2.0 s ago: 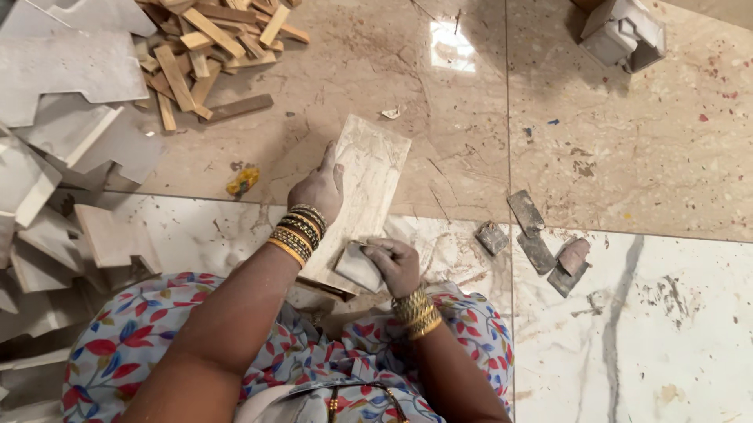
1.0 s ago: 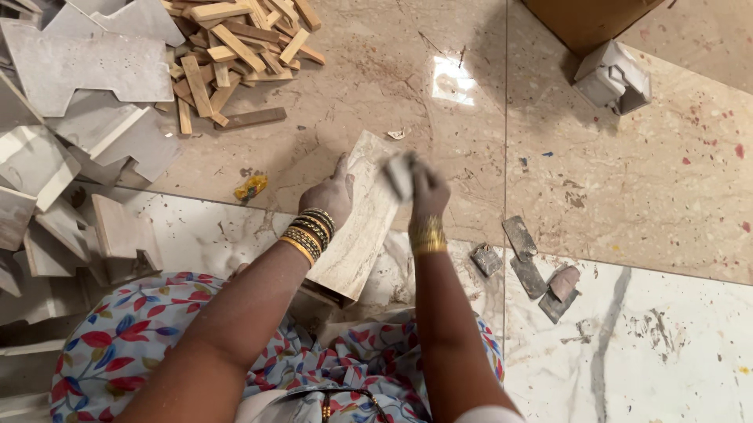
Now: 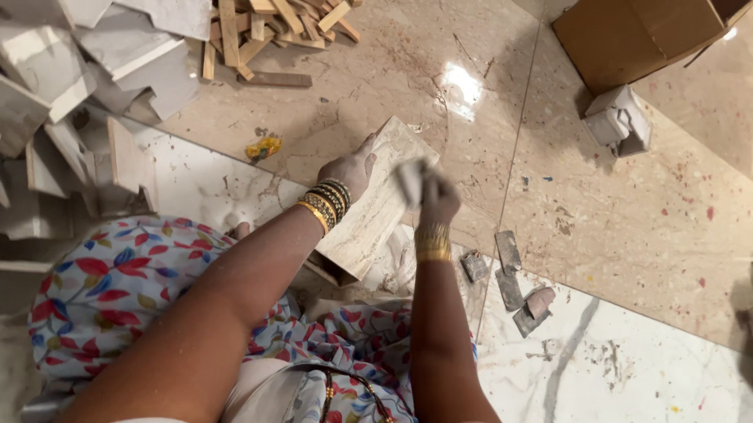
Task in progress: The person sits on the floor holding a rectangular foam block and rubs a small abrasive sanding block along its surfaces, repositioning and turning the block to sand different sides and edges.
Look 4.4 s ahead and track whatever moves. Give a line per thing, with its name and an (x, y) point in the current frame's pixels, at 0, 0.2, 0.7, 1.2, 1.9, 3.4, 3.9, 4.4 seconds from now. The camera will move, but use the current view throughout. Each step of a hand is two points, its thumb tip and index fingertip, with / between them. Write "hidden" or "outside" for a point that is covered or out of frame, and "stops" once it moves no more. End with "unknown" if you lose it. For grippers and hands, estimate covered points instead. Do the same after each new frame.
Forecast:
cream hollow rectangular block: (375, 200) (377, 196) (378, 199) (343, 197) (349, 201) (347, 201) (350, 198) (348, 195)
small grey sanding block: (409, 182) (399, 186) (423, 147) (411, 225) (412, 204) (420, 219) (428, 207) (423, 196)
left hand: (373, 157)/(371, 134) (374, 154)/(371, 130) (375, 156)/(372, 133) (396, 229)/(394, 154) (420, 211)/(405, 177) (409, 201)/(404, 193) (412, 201)/(409, 191) (409, 192)/(402, 187)
right hand: (431, 176)/(426, 176) (420, 180)/(414, 181) (444, 135)/(443, 132) (431, 219)/(432, 214) (428, 199)/(433, 200) (430, 197)/(432, 218) (437, 182)/(443, 202) (436, 170)/(442, 187)

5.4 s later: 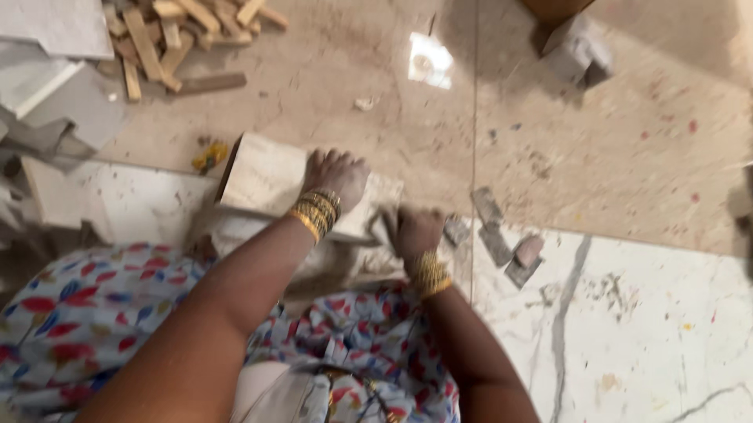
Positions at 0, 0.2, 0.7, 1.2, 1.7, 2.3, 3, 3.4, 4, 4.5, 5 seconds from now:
small grey sanding block: (386, 228) (391, 174) (392, 186) (385, 216) (375, 241) (373, 230) (387, 183) (373, 248) (373, 248) (377, 239) (371, 235)
right hand: (382, 210)/(399, 221) (394, 149)/(407, 168) (397, 162)/(408, 184) (384, 196)/(402, 213) (375, 213)/(390, 224) (373, 207)/(388, 224) (389, 161)/(401, 178) (370, 216)/(387, 233) (376, 216)/(391, 228) (379, 215)/(393, 226) (370, 216)/(387, 231)

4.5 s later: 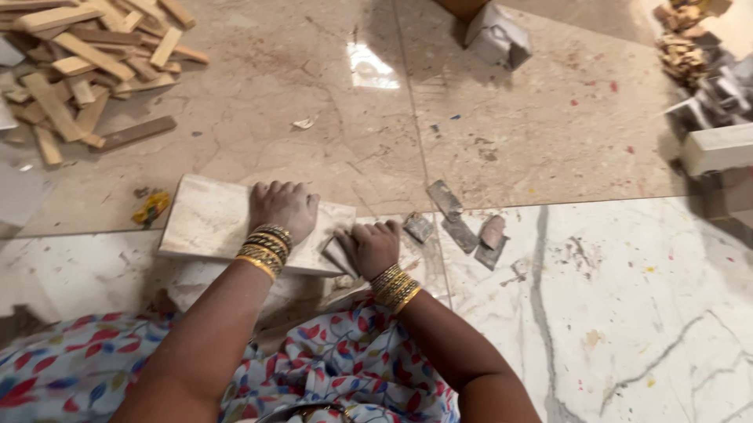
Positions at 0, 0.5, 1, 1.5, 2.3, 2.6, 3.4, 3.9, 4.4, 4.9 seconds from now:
cream hollow rectangular block: (259, 226) (262, 223) (262, 226) (265, 224) (265, 218) (264, 216) (283, 217) (294, 212) (302, 209) (310, 221)
small grey sanding block: (341, 254) (335, 251) (344, 226) (347, 201) (342, 268) (369, 246) (370, 198) (336, 222) (271, 249) (301, 201)
left hand: (315, 197)/(302, 196) (309, 190)/(300, 192) (310, 192)/(301, 196) (307, 193)/(300, 194) (311, 182)/(301, 182) (203, 170)/(195, 159) (199, 189)/(213, 205) (219, 191)/(235, 209) (232, 207)/(247, 222) (235, 218)/(250, 233)
right hand: (337, 230)/(354, 238) (329, 233)/(350, 244) (343, 202)/(359, 219) (346, 175)/(359, 190) (343, 242)/(359, 253) (383, 217)/(377, 237) (386, 180)/(371, 189) (344, 205)/(351, 208) (267, 226)/(287, 223) (295, 197)/(305, 198)

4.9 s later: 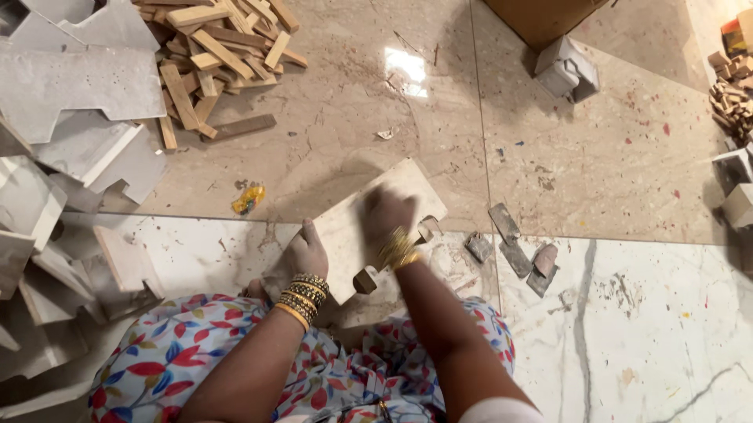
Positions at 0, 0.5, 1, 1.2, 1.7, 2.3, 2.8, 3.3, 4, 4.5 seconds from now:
cream hollow rectangular block: (374, 227) (375, 230) (372, 229) (376, 226) (377, 227) (375, 225) (384, 220) (387, 213) (392, 220) (393, 222)
small grey sanding block: (368, 207) (386, 185) (385, 176) (332, 261) (359, 268) (345, 266) (367, 229) (369, 238) (352, 254) (334, 238)
left hand: (307, 216)/(315, 231) (308, 222)/(317, 234) (303, 221)/(317, 244) (306, 224)/(319, 247) (315, 225)/(311, 240) (311, 226)/(313, 243) (322, 206)/(322, 212) (315, 201)/(316, 229) (316, 206)/(327, 227) (319, 210)/(331, 226)
right hand: (363, 202)/(372, 205) (384, 172)/(389, 178) (393, 153)/(392, 162) (332, 231)/(340, 234) (356, 234)/(367, 235) (343, 240)/(352, 235) (377, 195)/(385, 204) (374, 219)/(384, 221) (352, 239)/(361, 225) (326, 215)/(336, 216)

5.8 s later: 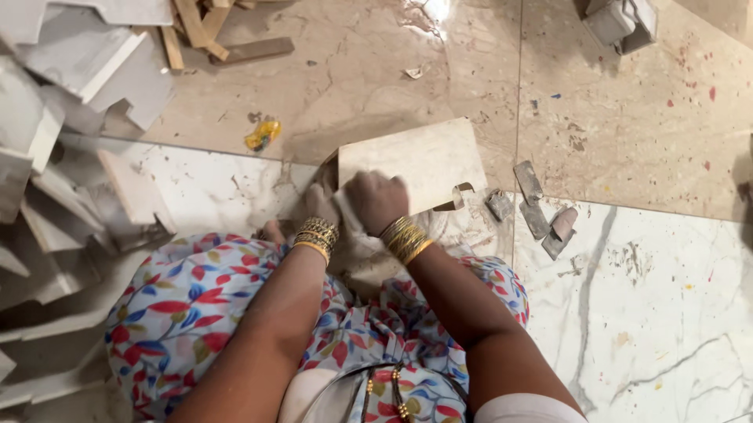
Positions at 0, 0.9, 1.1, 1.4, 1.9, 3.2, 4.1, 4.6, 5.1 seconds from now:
cream hollow rectangular block: (408, 174) (392, 184) (391, 183) (391, 179) (382, 169) (377, 135) (348, 143) (346, 146) (351, 150)
small grey sanding block: (348, 208) (427, 125) (388, 136) (463, 169) (447, 189) (406, 169) (440, 179) (423, 169) (428, 171)
left hand: (344, 166)/(331, 150) (314, 169)/(319, 170) (311, 168)/(315, 177) (310, 166)/(323, 177) (301, 123)/(309, 149) (402, 249)/(408, 205) (413, 151)/(399, 125) (413, 152)/(402, 140) (420, 152)/(409, 143)
right hand: (352, 179)/(361, 176) (424, 113)/(450, 121) (402, 108)/(409, 106) (479, 150)/(481, 160) (464, 167)/(456, 183) (416, 145)/(401, 148) (461, 164)/(450, 166) (436, 151)/(440, 157) (445, 156)/(446, 159)

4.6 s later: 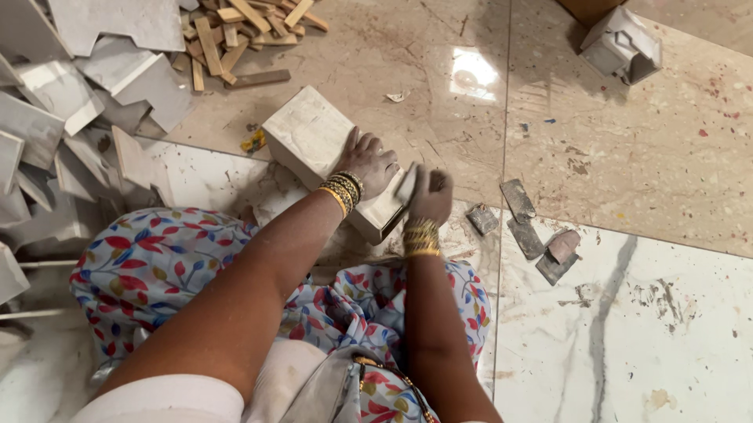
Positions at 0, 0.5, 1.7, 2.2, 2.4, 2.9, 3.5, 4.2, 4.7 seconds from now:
small grey sanding block: (408, 184) (417, 188) (398, 232) (387, 247) (416, 206) (422, 194) (397, 219) (409, 208) (404, 199)
left hand: (397, 168)/(391, 159) (404, 168)/(398, 163) (412, 175)/(404, 169) (409, 178)/(400, 175) (408, 180)/(400, 176) (406, 178)/(398, 174) (404, 176)/(397, 174) stops
right hand: (417, 166)/(426, 175) (429, 174)/(435, 178) (412, 214)/(418, 213) (404, 226)/(406, 225) (432, 188)/(434, 195) (435, 181)/(436, 192) (407, 207)/(410, 213) (414, 195)/(419, 203) (411, 190)/(416, 196)

